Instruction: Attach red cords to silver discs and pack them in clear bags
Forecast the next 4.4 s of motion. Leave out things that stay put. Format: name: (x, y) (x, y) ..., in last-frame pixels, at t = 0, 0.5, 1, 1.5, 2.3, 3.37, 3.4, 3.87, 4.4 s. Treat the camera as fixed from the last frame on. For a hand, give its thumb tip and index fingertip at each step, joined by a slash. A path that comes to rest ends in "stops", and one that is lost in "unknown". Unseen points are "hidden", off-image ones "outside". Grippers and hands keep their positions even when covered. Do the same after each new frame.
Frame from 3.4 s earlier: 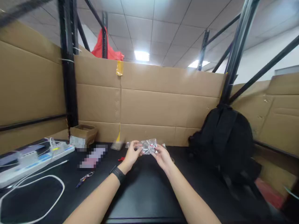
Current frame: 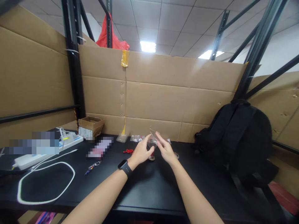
clear plastic bag: (154, 137) (144, 133) (123, 138) (124, 137) hidden hidden hidden hidden hidden
silver disc: hidden hidden hidden hidden (157, 146) (166, 143) (167, 143) (174, 154) (174, 154)
short red cord: hidden hidden hidden hidden (158, 147) (144, 144) (143, 143) (133, 151) hidden
left hand: (154, 147)/(153, 135) (142, 136)/(143, 136) (121, 136)/(122, 136) (121, 140)/(122, 134) (150, 149)/(153, 147) (143, 144)/(143, 144) (142, 145)/(143, 144) (129, 150)/(131, 150) (150, 153)/(151, 152)
right hand: (156, 142)/(156, 133) (157, 143)/(156, 134) (163, 139)/(163, 135) (153, 152)/(153, 148) (155, 150)/(155, 143) (162, 146)/(165, 137) (164, 147)/(166, 138) (174, 160)/(171, 151) (175, 157)/(173, 154)

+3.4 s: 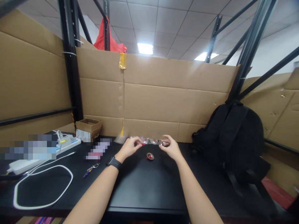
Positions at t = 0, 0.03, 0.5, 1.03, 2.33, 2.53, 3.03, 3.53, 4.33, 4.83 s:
silver disc: (150, 156) (150, 156) (150, 156) (150, 156) (152, 161) (153, 161) (152, 149) (153, 149) (154, 147) (172, 149)
silver disc: (164, 143) (165, 143) (172, 154) (172, 154) hidden hidden hidden hidden hidden hidden
short red cord: (150, 157) (150, 157) (150, 157) (150, 157) hidden hidden (148, 148) (149, 148) (150, 146) (130, 141)
short red cord: (142, 144) (141, 144) (131, 152) hidden hidden hidden hidden hidden hidden hidden
left hand: (142, 145)/(142, 145) (141, 145)/(141, 144) (127, 151)/(130, 151) (148, 154)/(150, 152) (151, 161)/(151, 164) (152, 160)/(151, 163) (147, 145)/(148, 147) (149, 145)/(147, 147) (149, 146)/(147, 146) (128, 142)/(130, 141)
right hand: (161, 146)/(163, 138) (162, 147)/(164, 138) (172, 160)/(170, 151) (173, 157)/(171, 154) (158, 155)/(156, 151) (157, 155)/(156, 152) (147, 154)/(149, 143) (147, 153)/(148, 146) (147, 154)/(148, 144) (170, 151)/(170, 144)

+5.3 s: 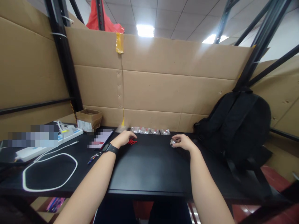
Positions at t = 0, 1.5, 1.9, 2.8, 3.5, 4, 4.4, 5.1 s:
clear plastic bag: (165, 132) (165, 132) (164, 133) (152, 135) (155, 131) (153, 132) (154, 134) (159, 130)
left hand: (130, 138)/(136, 138) (132, 135)/(136, 130) (133, 135)/(138, 130) (150, 139)/(149, 138) (149, 135)/(149, 137) (149, 132)/(150, 132) (149, 136)/(149, 137) (152, 140)/(152, 137)
right hand: (173, 146)/(172, 139) (156, 141)/(156, 134) (159, 143)/(161, 140) (154, 134)/(155, 133) (159, 131)/(164, 132) (158, 131)/(161, 133) stops

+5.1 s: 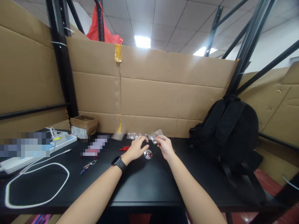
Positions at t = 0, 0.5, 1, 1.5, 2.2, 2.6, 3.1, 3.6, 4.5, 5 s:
clear plastic bag: (156, 136) (149, 138) (149, 142) (147, 138) (147, 139) (147, 140) (151, 138) (145, 136) (121, 134) (122, 134)
silver disc: (153, 139) (149, 141) (149, 145) (148, 141) (147, 144) (148, 146) hidden hidden (156, 138) hidden
left hand: (149, 146)/(149, 143) (147, 142)/(148, 137) (148, 143)/(149, 139) (145, 144)/(147, 133) (143, 148)/(145, 129) (139, 145)/(145, 131) (151, 150)/(153, 144) (145, 142)/(147, 142) (116, 140)/(121, 136) (117, 139)/(121, 136)
right hand: (155, 138)/(157, 137) (152, 141)/(154, 137) (152, 143)/(150, 139) (152, 148)/(150, 133) (151, 145)/(151, 134) (152, 142)/(151, 136) (153, 141)/(154, 135) (152, 138)/(153, 135) (153, 140)/(153, 136) (150, 157)/(146, 148)

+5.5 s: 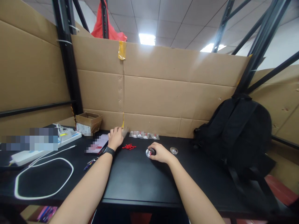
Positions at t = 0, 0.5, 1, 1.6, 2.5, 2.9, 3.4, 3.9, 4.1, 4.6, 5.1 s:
silver disc: (149, 152) (149, 152) (149, 152) (149, 152) (149, 152) (149, 152) (153, 152) (152, 151) (154, 148) (153, 142) (154, 143)
silver disc: hidden hidden (152, 141) (154, 138) (173, 147) (173, 148) hidden hidden hidden hidden hidden
short red cord: (152, 153) (152, 153) (152, 153) (152, 153) (152, 153) (152, 153) hidden hidden hidden (151, 143) (151, 144)
short red cord: hidden hidden (151, 140) (149, 141) (130, 143) (131, 144) hidden hidden hidden hidden hidden
left hand: (120, 135)/(122, 129) (133, 133)/(136, 130) (150, 140)/(151, 139) (149, 141)/(148, 143) (130, 142)/(132, 142) (132, 140)/(134, 140) (152, 153)/(153, 156) (150, 151)/(152, 152) (150, 149)/(153, 148) (152, 143)/(151, 143) (152, 145)/(150, 143)
right hand: (151, 157)/(147, 149) (151, 148)/(149, 148) (152, 139)/(150, 139) (150, 143)/(152, 136) (173, 151)/(171, 144) (174, 154)/(171, 146) (172, 150)/(171, 144) (157, 152)/(155, 144) (151, 155)/(150, 146) (150, 149)/(151, 141) (148, 151)/(150, 141)

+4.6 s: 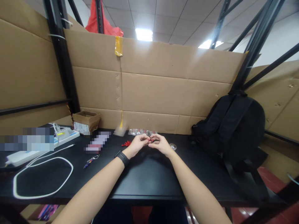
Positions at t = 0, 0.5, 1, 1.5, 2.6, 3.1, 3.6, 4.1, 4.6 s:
silver disc: (152, 139) (153, 140) (162, 139) (171, 143) hidden hidden hidden hidden hidden
short red cord: (150, 141) (150, 141) (138, 136) (130, 141) hidden hidden hidden hidden hidden
clear bag with silver discs: (154, 134) (154, 134) (154, 134) (154, 134) (154, 134) (153, 140) (151, 141) (153, 146) (151, 141)
left hand: (151, 141)/(150, 140) (151, 142)/(149, 141) (140, 137)/(140, 138) (130, 139)/(130, 142) (136, 138)/(137, 138) (146, 144)/(147, 143) (145, 147)/(148, 145) (145, 143)/(148, 141) (149, 139)/(149, 140)
right hand: (149, 146)/(150, 138) (148, 148)/(149, 138) (158, 145)/(159, 137) (170, 150)/(168, 142) (152, 143)/(152, 137) (154, 146)/(152, 139) (149, 144)/(151, 135) (153, 152)/(151, 141) (153, 147)/(150, 135)

